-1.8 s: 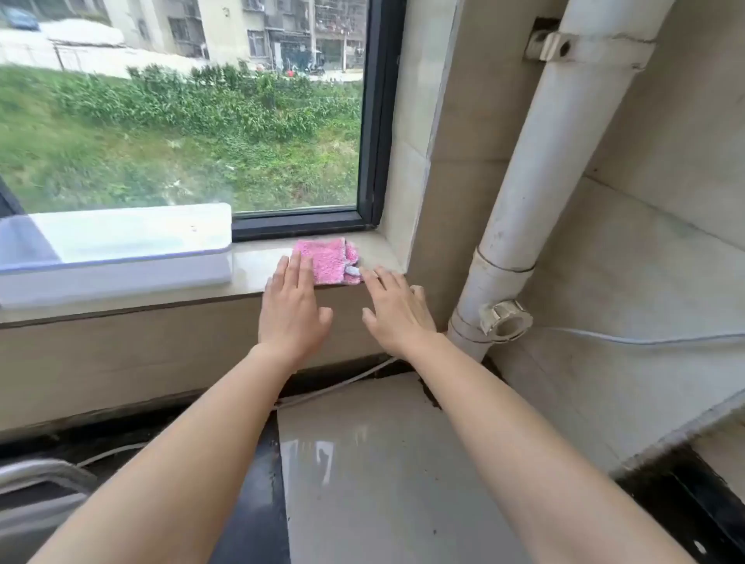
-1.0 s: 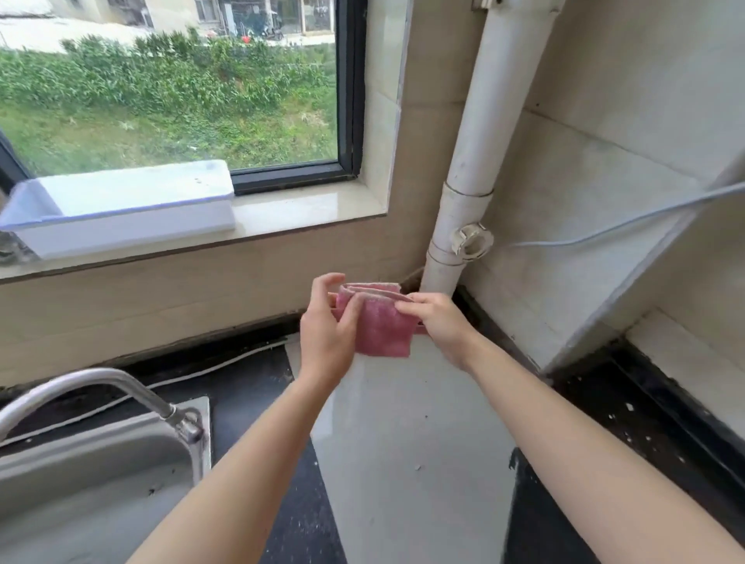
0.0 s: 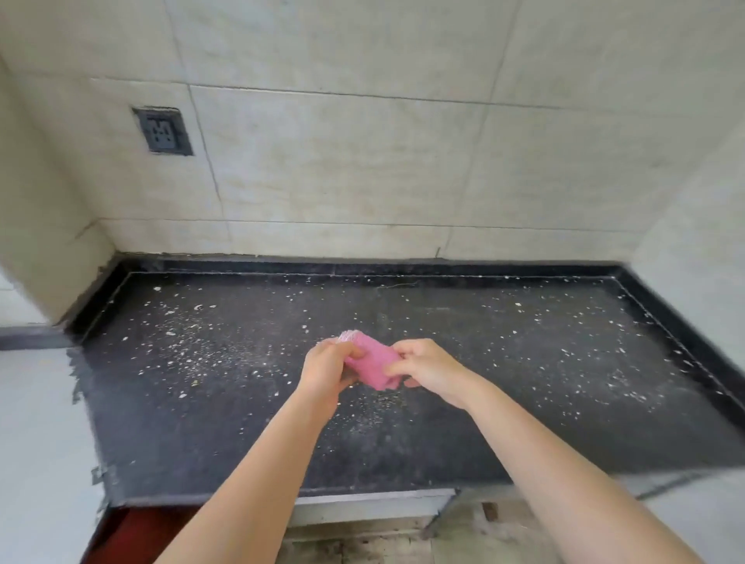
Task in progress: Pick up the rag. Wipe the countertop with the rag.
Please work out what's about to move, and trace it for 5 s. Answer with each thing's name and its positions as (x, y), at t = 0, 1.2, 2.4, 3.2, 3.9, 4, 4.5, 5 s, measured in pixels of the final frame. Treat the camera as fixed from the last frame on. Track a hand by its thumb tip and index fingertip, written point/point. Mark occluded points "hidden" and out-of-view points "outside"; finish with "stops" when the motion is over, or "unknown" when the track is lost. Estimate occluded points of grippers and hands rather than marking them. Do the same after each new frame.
pink rag: (371, 359) (631, 320) (595, 275) (606, 282) (615, 287) (612, 296) (604, 284) (594, 273)
left hand: (360, 356)/(356, 350) (540, 320)/(528, 309) (511, 313)/(495, 303) stops
right hand: (385, 376)/(382, 374) (630, 310)/(626, 312) (596, 287)/(599, 279) (553, 281)/(554, 279) (620, 305)/(618, 284) (619, 312)/(614, 292) (616, 294)/(601, 282) (607, 277)/(591, 269)

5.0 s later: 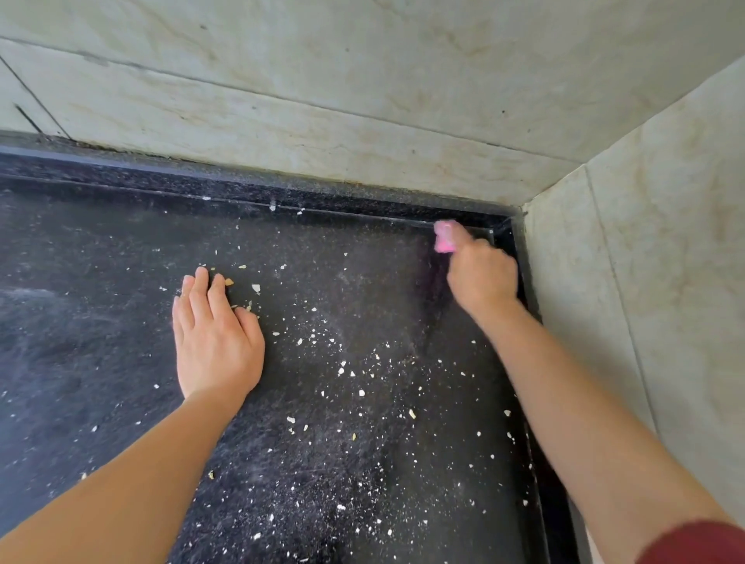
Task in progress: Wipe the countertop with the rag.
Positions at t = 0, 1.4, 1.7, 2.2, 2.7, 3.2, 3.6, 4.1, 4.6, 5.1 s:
pink rag: (446, 236) (483, 343) (451, 393) (457, 334) (237, 402) (298, 422) (438, 384) (507, 452) (516, 442) (533, 482)
left hand: (232, 309)/(211, 282) (217, 342)/(198, 297) (168, 418)/(119, 376) (169, 412)/(116, 372) (170, 411)/(119, 370) (171, 411)/(120, 370) (193, 464)/(138, 423) (196, 461)/(139, 423) stops
right hand: (466, 251)/(448, 222) (495, 377)/(488, 327) (461, 432)/(450, 380) (462, 356)/(457, 314) (257, 410)/(229, 370) (298, 454)/(294, 435) (447, 409)/(452, 371) (514, 471)/(518, 467) (513, 468)/(526, 430) (540, 504)/(537, 464)

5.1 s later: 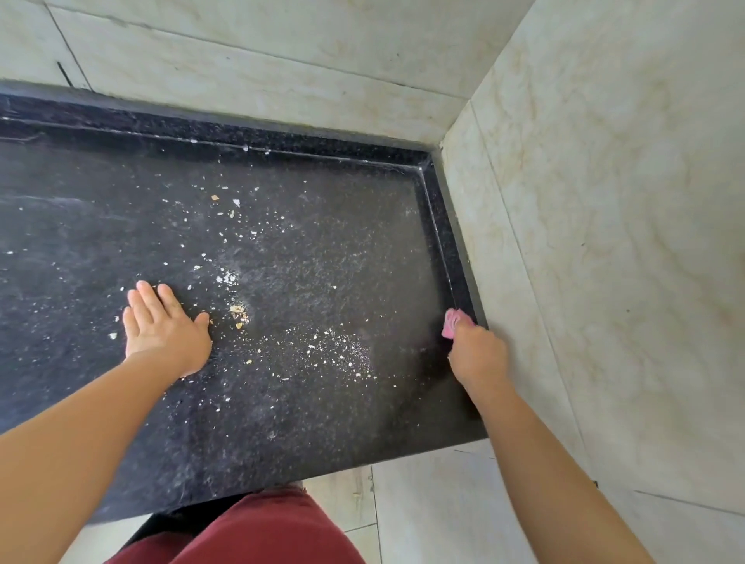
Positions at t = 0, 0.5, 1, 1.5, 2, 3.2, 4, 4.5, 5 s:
pink rag: (454, 324) (456, 359) (333, 358) (340, 401) (445, 319) (188, 304) (179, 359) (328, 407) (53, 401)
left hand: (201, 311)/(156, 287) (201, 313)/(157, 286) (200, 314)/(157, 287) (201, 314)/(157, 288) (200, 313)/(153, 286) (106, 317)/(99, 284) (13, 377)/(7, 337) (1, 380)/(12, 334) outside/(13, 337)
right hand: (459, 337)/(457, 313) (464, 380)/(469, 347) (341, 370)/(339, 332) (339, 428)/(336, 400) (440, 336)/(441, 314) (200, 311)/(187, 284) (187, 381)/(182, 347) (329, 429)/(330, 393) (66, 408)/(53, 382)

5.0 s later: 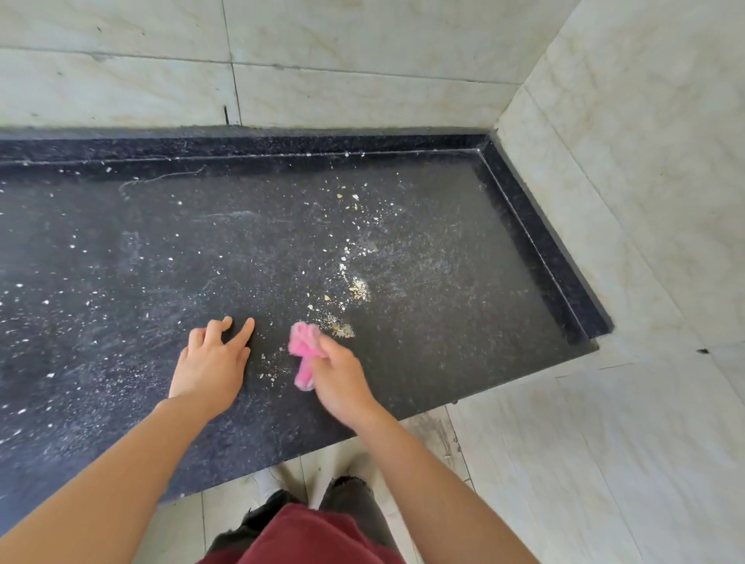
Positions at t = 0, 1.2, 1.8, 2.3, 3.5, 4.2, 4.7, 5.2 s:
pink rag: (305, 350) (371, 252) (440, 205) (298, 239) (436, 156) (335, 146) (329, 155) (256, 160)
left hand: (244, 346)/(246, 317) (242, 339)/(237, 321) (226, 240)/(189, 224) (233, 238)/(193, 224) (229, 239)/(195, 227) (233, 233)/(201, 227) stops
right hand: (318, 352)/(298, 338) (380, 268)/(372, 251) (440, 220)/(430, 205) (305, 240)/(289, 230) (428, 160)/(435, 164) (339, 147)/(328, 151) (327, 160)/(323, 172) (262, 167)/(255, 178)

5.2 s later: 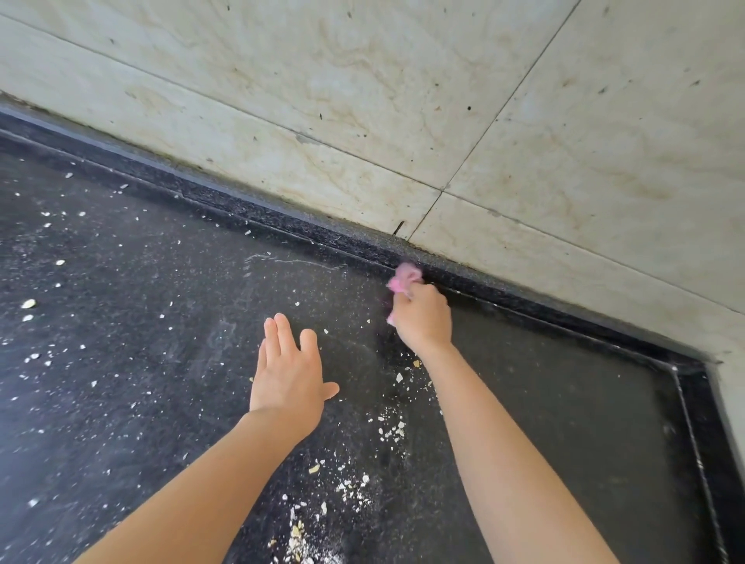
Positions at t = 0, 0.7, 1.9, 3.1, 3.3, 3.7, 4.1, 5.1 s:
pink rag: (403, 284) (309, 285) (480, 367) (364, 429) (477, 486) (224, 476) outside outside
left hand: (340, 371)/(307, 337) (317, 372)/(297, 329) (229, 371)/(193, 322) (227, 376)/(192, 323) (227, 375)/(191, 323) (195, 383)/(184, 337) outside outside
right hand: (406, 295)/(390, 303) (326, 288)/(310, 300) (487, 386)/(467, 370) (370, 439)/(366, 418) (479, 516)/(485, 466) (224, 506)/(234, 459) outside outside

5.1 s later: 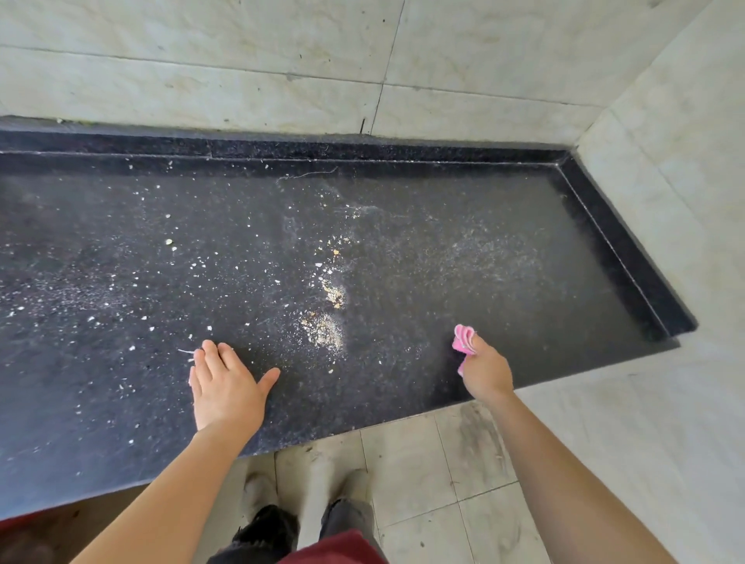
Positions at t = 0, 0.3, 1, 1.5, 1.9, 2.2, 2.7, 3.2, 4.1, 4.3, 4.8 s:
pink rag: (464, 343) (330, 359) (285, 382) (315, 326) (372, 263) (306, 288) (396, 226) (251, 253) (229, 231) (335, 170) (237, 204)
left hand: (273, 368)/(213, 345) (273, 366)/(212, 344) (253, 369)/(219, 358) (244, 376)/(219, 344) (195, 332)/(161, 307) (181, 314)/(142, 296) stops
right hand: (471, 366)/(455, 334) (344, 370)/(323, 349) (297, 399)/(278, 370) (322, 350)/(314, 318) (379, 280)/(373, 248) (318, 303)/(311, 283) (400, 243)/(390, 219) (263, 260)/(239, 242) (242, 237)/(215, 228) (339, 183)/(332, 178) (243, 201)/(229, 199)

